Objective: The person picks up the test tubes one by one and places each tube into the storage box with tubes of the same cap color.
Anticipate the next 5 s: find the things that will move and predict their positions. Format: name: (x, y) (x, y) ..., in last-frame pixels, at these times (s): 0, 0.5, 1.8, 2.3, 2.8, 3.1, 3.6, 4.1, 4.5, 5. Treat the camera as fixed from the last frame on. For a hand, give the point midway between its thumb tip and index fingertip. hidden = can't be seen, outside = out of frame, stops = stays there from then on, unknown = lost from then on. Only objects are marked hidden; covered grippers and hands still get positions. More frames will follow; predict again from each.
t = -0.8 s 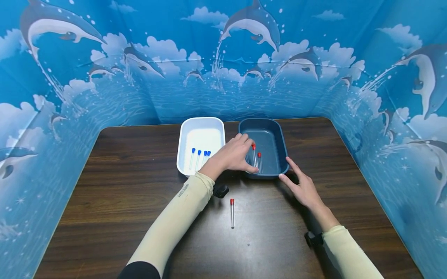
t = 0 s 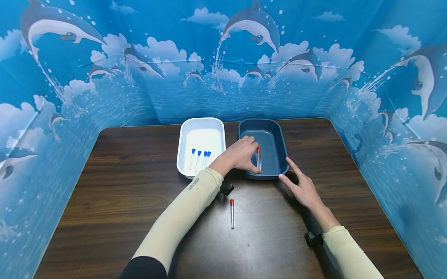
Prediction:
left hand: (254, 160) (254, 163) (253, 166) (253, 166) (257, 162) (260, 159) (254, 164) (245, 175) (241, 191) (232, 208)

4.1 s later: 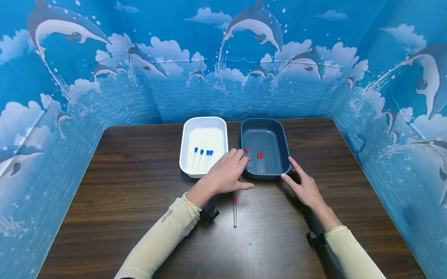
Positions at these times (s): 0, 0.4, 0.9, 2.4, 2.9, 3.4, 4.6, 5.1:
red-capped test tube: (235, 212) (235, 212) (235, 212) (235, 211) (235, 207) (237, 203) (242, 181) (244, 171)
left hand: (247, 174) (243, 190) (234, 207) (230, 212) (230, 208) (232, 204) (237, 183) (239, 172)

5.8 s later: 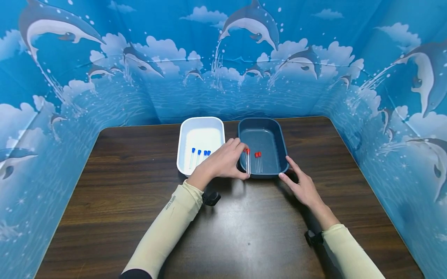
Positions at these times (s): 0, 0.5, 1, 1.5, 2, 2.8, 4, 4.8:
red-capped test tube: (249, 162) (252, 159) (254, 156) (256, 156) (259, 157) (261, 158) stops
left hand: (244, 163) (248, 161) (250, 157) (251, 158) (254, 158) (256, 160) stops

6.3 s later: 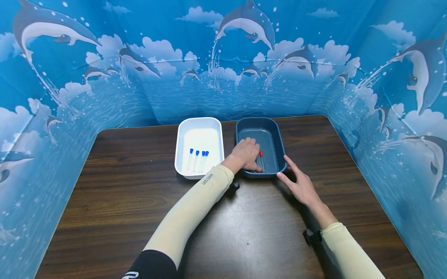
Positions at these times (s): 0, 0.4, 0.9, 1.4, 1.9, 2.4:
left hand: (255, 161) (255, 159) (254, 157) (246, 155) (234, 155) (207, 162)

